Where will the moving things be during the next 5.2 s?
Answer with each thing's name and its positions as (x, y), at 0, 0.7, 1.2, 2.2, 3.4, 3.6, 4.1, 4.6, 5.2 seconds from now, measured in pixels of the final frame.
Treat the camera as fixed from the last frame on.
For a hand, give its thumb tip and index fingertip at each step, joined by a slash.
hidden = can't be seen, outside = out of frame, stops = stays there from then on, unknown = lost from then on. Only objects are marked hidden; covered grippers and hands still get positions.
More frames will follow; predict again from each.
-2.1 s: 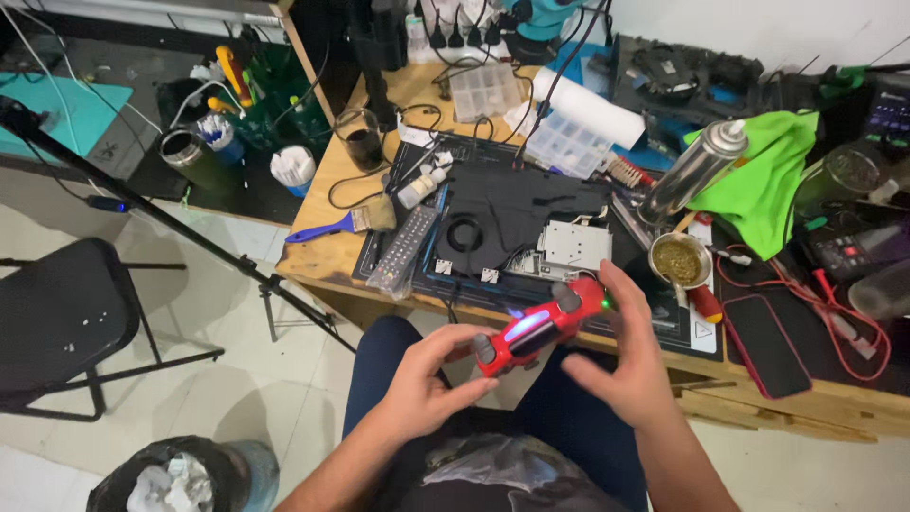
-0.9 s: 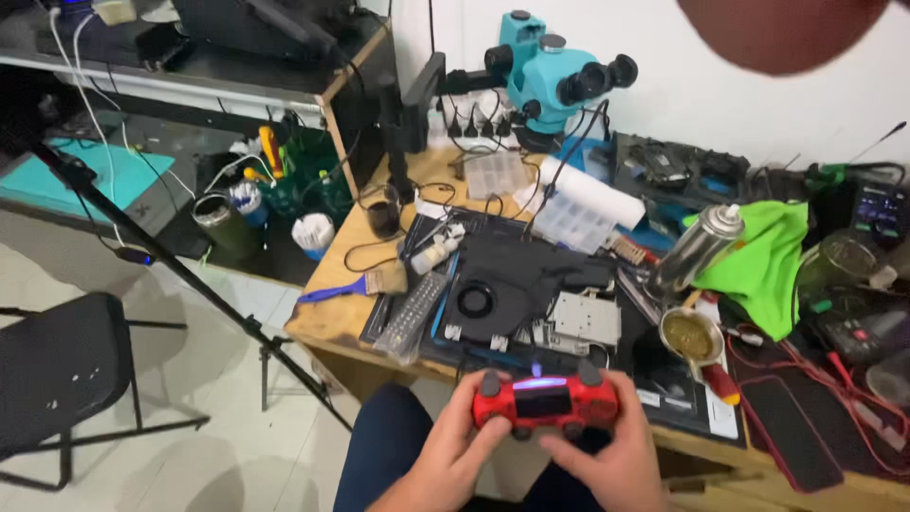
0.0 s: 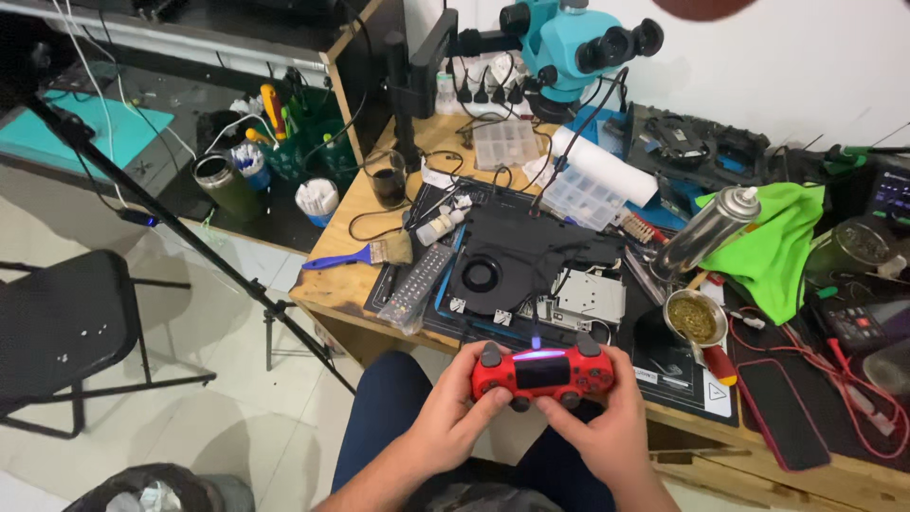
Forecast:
red game controller: (542, 374) (546, 377) (546, 378) (541, 392) (835, 440) (852, 338) (765, 267) (767, 277) (767, 277)
black USB cable: (536, 327) (536, 331) (536, 332) (492, 350) (467, 343) (471, 345) (473, 353) (503, 380) (538, 403)
left hand: (504, 399)/(509, 366) (509, 400)/(514, 369) (508, 398)/(515, 368) (516, 371)/(520, 372) (483, 366)/(483, 352) (484, 370)/(484, 356) (488, 378)/(487, 369) (510, 401)/(514, 379) (408, 306)/(390, 275)
right hand: (542, 411)/(590, 361) (551, 409)/(588, 360) (552, 412)/(589, 365) (532, 431)/(540, 395) (818, 458)/(844, 411) (827, 346)/(843, 330) (731, 270)/(768, 272) (540, 412)/(533, 376) (537, 412)/(529, 421)

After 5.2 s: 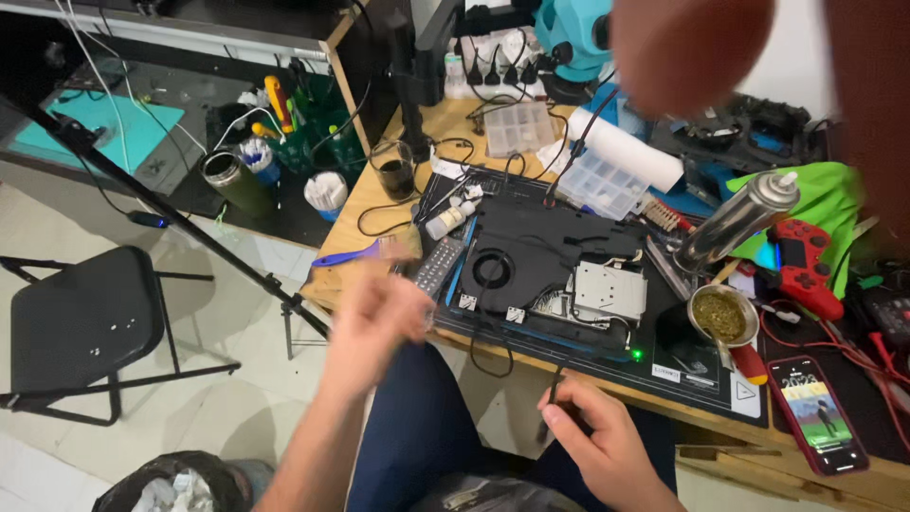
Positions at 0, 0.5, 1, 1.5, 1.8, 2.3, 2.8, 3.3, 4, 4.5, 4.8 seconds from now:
black USB cable: (550, 402) (537, 380) (558, 376) (561, 373) (561, 376) (559, 386) (564, 391) (559, 383) stops
left hand: (412, 306)/(393, 274) (539, 413)/(538, 359) (538, 380)/(537, 373) (545, 380)/(542, 368) (542, 378)/(540, 372) (542, 396)/(548, 381) stops
right hand: (549, 411)/(541, 420) (553, 418)/(547, 433) (585, 402)/(584, 382) (573, 394)/(584, 375) (568, 396)/(574, 377) (569, 406)/(572, 393) (567, 408)/(568, 392) (568, 401)/(568, 387) stops

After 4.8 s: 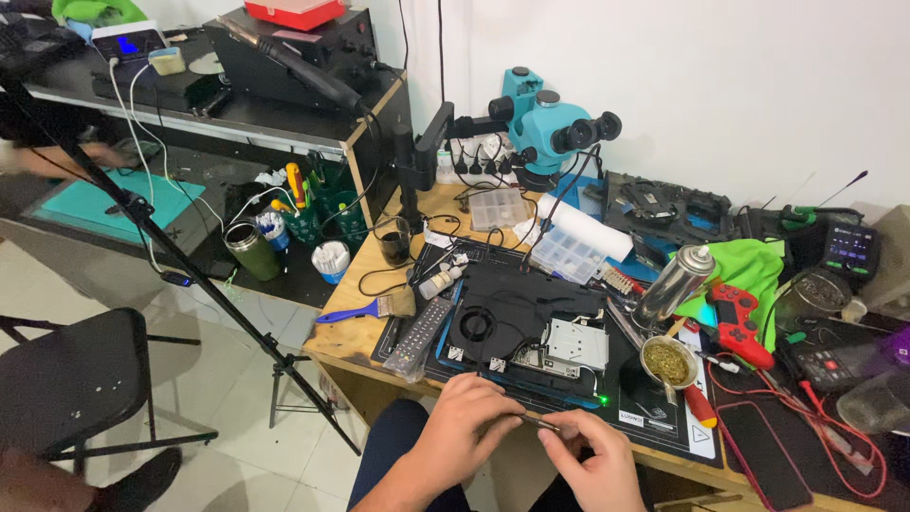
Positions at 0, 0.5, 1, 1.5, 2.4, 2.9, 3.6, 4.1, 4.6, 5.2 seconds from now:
right hand: (546, 440)/(545, 432) (545, 438)/(544, 433) (544, 437)/(542, 431) (544, 436)/(542, 432) (539, 437)/(538, 432) (538, 434)/(538, 431) (541, 434)/(539, 425) (572, 443)/(554, 429) outside outside

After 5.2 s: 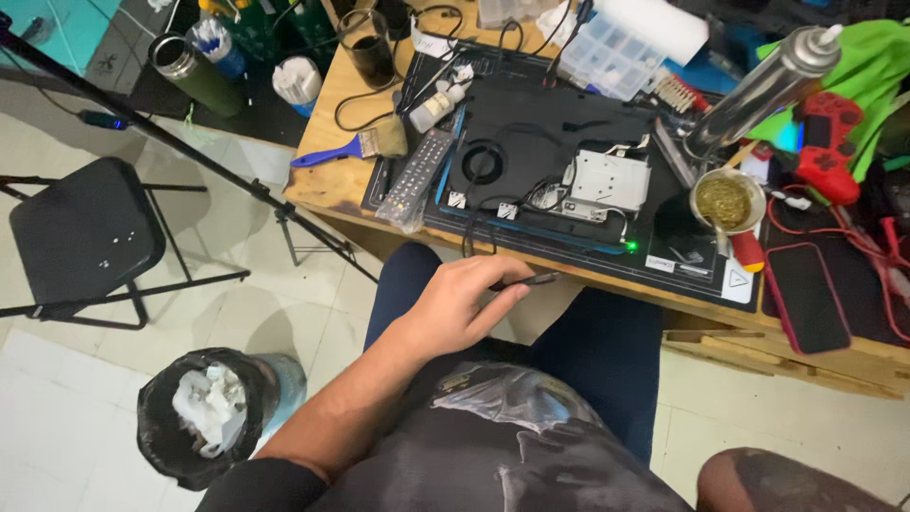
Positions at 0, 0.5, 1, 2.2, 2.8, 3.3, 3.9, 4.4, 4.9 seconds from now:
black game controller: hidden (709, 378) (582, 284) (632, 265) (631, 267) (630, 265) (630, 261) stops
black USB cable: (529, 280) (505, 271) (490, 263) (577, 266) stops
left hand: (523, 298)/(528, 288) (507, 285)/(512, 286) (531, 331)/(497, 298) (562, 276)/(569, 266) (562, 277)/(568, 271) (556, 279)/(565, 269) (561, 278)/(569, 268) stops
right hand: (807, 511)/outside (740, 375)/(709, 322) (617, 303)/(641, 239) (644, 290)/(621, 251) (639, 298)/(617, 252) (627, 295)/(627, 264) (625, 291)/(627, 264) (624, 294)/(631, 262) (629, 299)/(628, 252)

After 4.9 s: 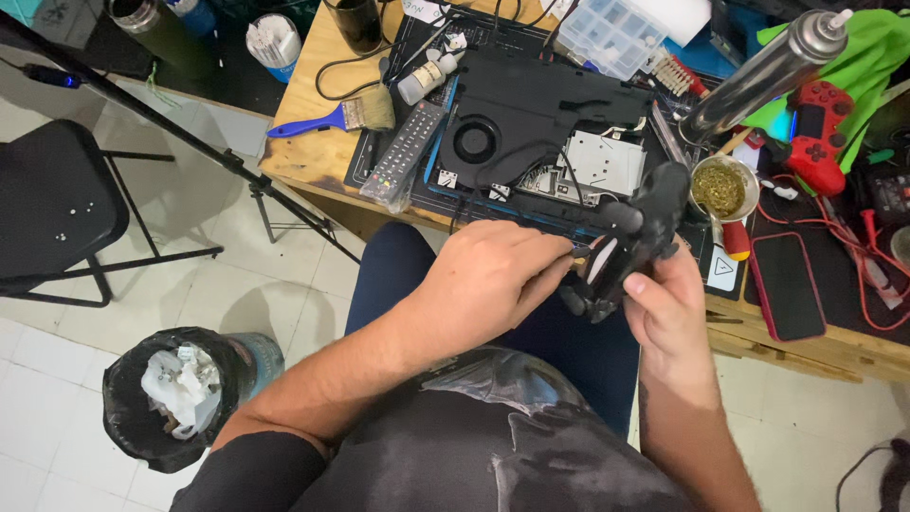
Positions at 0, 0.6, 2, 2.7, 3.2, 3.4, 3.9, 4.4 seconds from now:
black game controller: (630, 245) (628, 242) (563, 220) (533, 233) (532, 234) (533, 236) (536, 248) (539, 274)
black USB cable: (577, 252) (576, 252) (564, 169) (568, 175) (570, 174) (571, 175) (572, 182) (566, 202)
left hand: (563, 265)/(570, 259) (563, 267)/(567, 259) (520, 267)/(517, 228) (492, 259)/(492, 245) (489, 261)/(490, 246) (488, 265)/(492, 245) (493, 274)/(498, 253) (497, 298)/(497, 272)
right hand: (623, 286)/(623, 239) (614, 287)/(622, 216) (630, 287)/(599, 216) (588, 244)/(585, 216) (587, 248)/(569, 238) (587, 254)/(573, 243) (583, 263)/(584, 231) (582, 304)/(587, 260)

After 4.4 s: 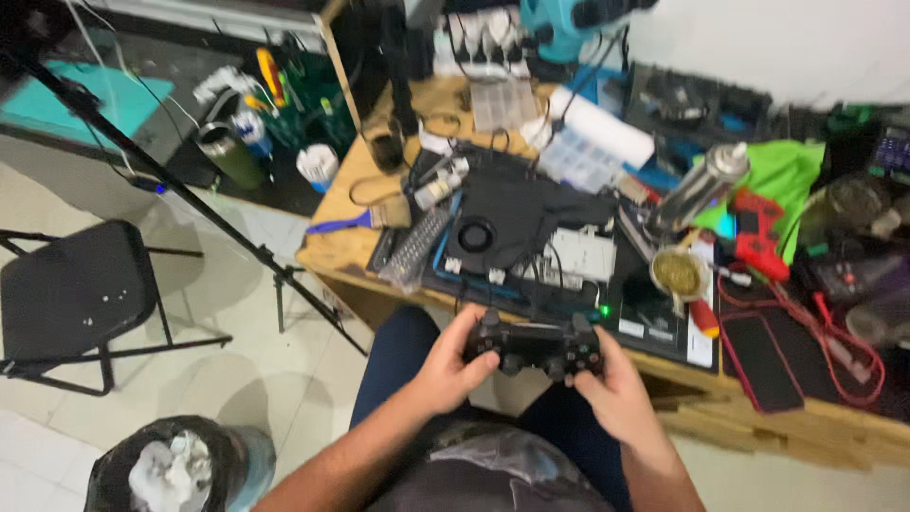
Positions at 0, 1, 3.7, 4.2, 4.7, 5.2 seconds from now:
black game controller: (535, 347) (528, 447) (513, 427) (510, 433) (504, 444) (502, 446)
black USB cable: (555, 284) (569, 385) (518, 370) (511, 382) (520, 387) (519, 383)
left hand: (498, 362)/(497, 343) (509, 444)/(487, 419) (486, 452)/(481, 424) (491, 448)/(490, 431) (499, 457)/(486, 448) (496, 459)/(477, 449)
right hand: (577, 379)/(578, 338) (549, 411)/(542, 405) (545, 438)/(545, 399) (534, 428)/(529, 404) (518, 413)/(517, 408) (517, 409)/(512, 404)

